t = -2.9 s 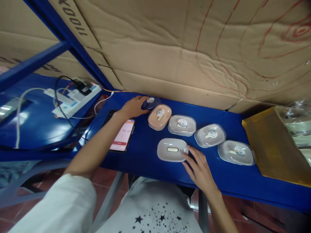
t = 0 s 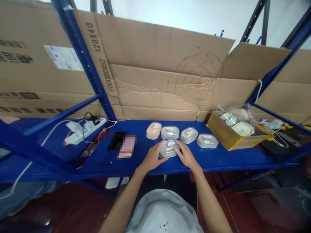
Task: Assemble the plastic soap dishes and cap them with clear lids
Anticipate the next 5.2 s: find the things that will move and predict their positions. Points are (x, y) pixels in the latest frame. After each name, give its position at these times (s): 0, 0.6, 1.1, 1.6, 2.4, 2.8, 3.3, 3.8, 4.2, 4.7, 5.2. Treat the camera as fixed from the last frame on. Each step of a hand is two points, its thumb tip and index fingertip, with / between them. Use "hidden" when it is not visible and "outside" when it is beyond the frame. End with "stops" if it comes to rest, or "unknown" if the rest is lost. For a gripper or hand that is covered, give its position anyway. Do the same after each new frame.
grey slotted soap tray: (170, 150) (168, 150) (169, 150) (169, 150) (166, 149) (167, 147) (172, 141) (174, 138) (177, 142) stops
cream soap dish base: hidden hidden hidden hidden hidden hidden (164, 152) (154, 151) stops
clear lid with sticker: (170, 147) (168, 147) (169, 144) (170, 141) (175, 133) (174, 130) stops
clear lid with sticker: (155, 127) (155, 127) (155, 127) (155, 127) (155, 127) (155, 127) (155, 127) (155, 127) (153, 126) (147, 122) (145, 123)
clear lid with sticker: (170, 130) (170, 130) (170, 130) (170, 130) (170, 130) (170, 130) (170, 130) (170, 130) (169, 128) (173, 122) (176, 122)

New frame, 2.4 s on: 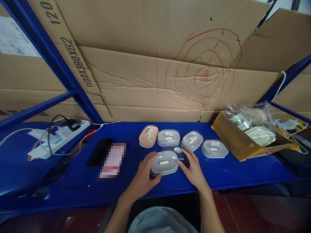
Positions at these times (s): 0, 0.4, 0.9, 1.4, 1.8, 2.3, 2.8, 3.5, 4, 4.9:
grey slotted soap tray: (164, 164) (164, 163) (171, 155) (174, 153) (177, 160) stops
cream soap dish base: hidden hidden (161, 168) (148, 168) stops
clear lid with sticker: (176, 153) (174, 152) (172, 149) (172, 149) (172, 149) (172, 149) (172, 149) (172, 149) (172, 149) (173, 144)
peach slotted soap tray: (148, 137) (148, 137) (148, 137) (148, 137) (148, 137) (148, 137) (151, 133) (152, 127) (139, 129) (138, 129)
clear lid with sticker: (149, 133) (149, 133) (149, 133) (149, 133) (148, 131) (139, 128) (135, 130) (135, 130) hidden hidden
grey slotted soap tray: (169, 138) (169, 138) (169, 138) (169, 138) (169, 138) (169, 138) (169, 136) (170, 136) (167, 132) (169, 131)
clear lid with sticker: (169, 135) (169, 135) (169, 135) (169, 135) (168, 133) (172, 126) (177, 126) stops
left hand: (159, 172)/(160, 156) (159, 170)/(163, 164) (159, 173)/(157, 155) (148, 155)/(149, 145) (148, 134)/(146, 127) (146, 134)/(146, 130) (155, 141)/(152, 135) (150, 132)/(151, 127) (143, 135)/(146, 130) (173, 161)/(178, 153)
right hand: (179, 161)/(181, 149) (172, 170)/(169, 160) (176, 164)/(174, 159) (179, 157)/(172, 154) (169, 140)/(166, 130) (174, 131)/(170, 129) (168, 140)/(165, 139) (167, 141)/(166, 138) (169, 133)/(167, 132) (196, 142)/(190, 130)

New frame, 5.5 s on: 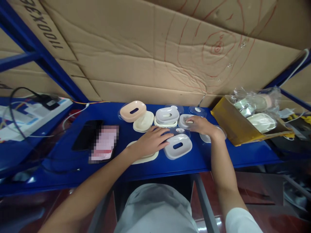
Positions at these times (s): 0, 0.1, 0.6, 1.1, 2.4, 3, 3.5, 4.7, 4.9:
clear lid with sticker: (177, 131) (178, 131) (175, 131) (176, 130) (157, 116) (154, 109) (153, 106) (144, 105) (144, 105)
grey slotted soap tray: (167, 115) (167, 115) (167, 115) (167, 115) (167, 115) (167, 115) (168, 115) (158, 109) (158, 109)
grey slotted soap tray: (188, 122) (188, 121) (190, 115) (201, 108) stops
grey slotted soap tray: (210, 135) (210, 135) (210, 135) (210, 135) (199, 131) (196, 131) (190, 110) (191, 114) (191, 114)
left hand: (169, 142)/(173, 136) (169, 142)/(173, 136) (166, 138)/(166, 134) (169, 139)/(173, 131) (159, 128)/(162, 124) (163, 127)/(169, 116) (165, 122)/(163, 118) (166, 160)/(170, 143) (170, 152)/(172, 143)
right hand: (190, 126)/(187, 121) (189, 128)/(185, 122) (191, 118)/(188, 114) (213, 132)/(207, 122) (197, 139)/(195, 131) (195, 136)/(193, 132) (187, 117)/(185, 113) (190, 123)/(186, 123) (192, 123)/(189, 124)

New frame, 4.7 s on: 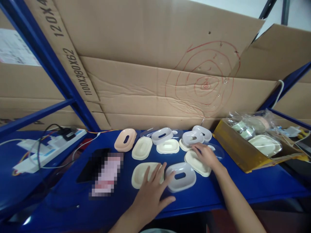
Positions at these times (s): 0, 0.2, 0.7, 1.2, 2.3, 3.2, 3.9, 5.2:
grey slotted soap tray: (180, 177) (181, 170) (189, 158) (189, 158) (189, 158) (189, 158) (173, 163) (164, 164)
cream soap dish base: (147, 175) (147, 175) (153, 164) (155, 158) (157, 149) (156, 151) (155, 145) hidden
clear lid with sticker: (148, 133) (148, 133) (148, 133) (148, 133) (148, 133) (148, 133) (148, 133) (155, 131)
cream soap dish base: (142, 148) (142, 148) (142, 148) (142, 148) (144, 147) (146, 152) (139, 154) (139, 154)
left hand: (170, 193)/(174, 172) (174, 182)/(176, 172) (160, 188)/(166, 172) (158, 179)/(161, 165) (150, 162)/(147, 157) (144, 163)/(148, 157) (165, 178)/(166, 157) (159, 137)/(158, 129)
right hand: (193, 148)/(189, 148) (194, 147)/(192, 148) (193, 141)/(188, 136) (182, 175)/(168, 169) (171, 171)/(177, 178) (171, 179)/(167, 175) (178, 171)/(173, 168) (176, 164)/(170, 159)

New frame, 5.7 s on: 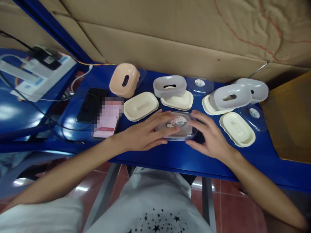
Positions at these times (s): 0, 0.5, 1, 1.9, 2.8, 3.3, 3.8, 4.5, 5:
grey slotted soap tray: (175, 127) (174, 123) (174, 125) (171, 125) (181, 120) (175, 114) (171, 107) stops
clear lid with sticker: (176, 124) (175, 120) (175, 124) (172, 122) (182, 116) (176, 110) (172, 104) stops
grey slotted soap tray: (230, 97) (230, 97) (230, 97) (230, 97) (230, 97) (219, 105) (207, 118) (188, 134) (183, 136)
cream soap dish base: (211, 106) (211, 106) (211, 106) (211, 106) (211, 106) (207, 113) (200, 127) hidden hidden
left hand: (164, 139)/(180, 132) (165, 132)/(175, 115) (164, 136)/(173, 120) (164, 136)/(170, 119) (168, 118)/(169, 101) (166, 121)/(172, 115) (168, 124)/(177, 117) (178, 150)/(178, 143) (172, 144)/(176, 145)
right hand: (187, 140)/(186, 126) (184, 136)/(181, 123) (184, 140)/(180, 129) (182, 138)/(173, 124) (211, 119)/(207, 107) (216, 116)/(212, 110) (205, 131)/(200, 125) (198, 148)/(192, 138) (193, 151)/(187, 145)

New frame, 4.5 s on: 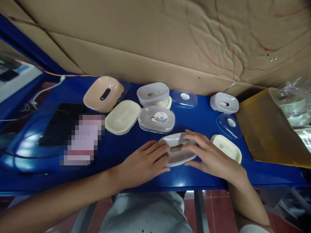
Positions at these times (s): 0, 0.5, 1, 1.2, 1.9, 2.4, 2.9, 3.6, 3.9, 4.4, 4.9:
cream soap dish base: (123, 117) (123, 117) (123, 117) (123, 117) (123, 117) (123, 117) (122, 118) (145, 165) (137, 154) (135, 149) (135, 149)
grey slotted soap tray: (177, 148) (173, 150) (173, 154) (169, 153) (169, 152) (180, 148) (197, 128) (197, 128) (197, 128) (198, 123) (231, 133)
clear lid with sticker: (229, 126) (229, 126) (228, 124) (222, 125) (170, 148) (181, 145) (198, 124) (198, 124) (198, 124) (199, 118) (232, 129)
cream soap dish base: (227, 149) (227, 149) (227, 149) (227, 149) (227, 149) (227, 149) (216, 153) (192, 157) (191, 154) (195, 153) (181, 154)
left hand: (168, 166)/(168, 159) (162, 160)/(166, 161) (161, 165)/(162, 165) (157, 166)/(162, 161) (159, 164)/(172, 146) (150, 155)/(157, 145) (132, 139)/(132, 128) (115, 194)/(141, 184) (119, 178)/(134, 171) (175, 189)/(187, 174) (172, 181)/(178, 167)
right hand: (188, 161)/(182, 152) (184, 164)/(177, 159) (228, 132)/(227, 121) (221, 134)/(221, 123) (176, 167)/(169, 152) (188, 164)/(186, 150) (208, 151)/(217, 130) (194, 175)/(193, 162) (195, 169)/(191, 159) (189, 133)/(185, 124) (187, 114)/(176, 106)

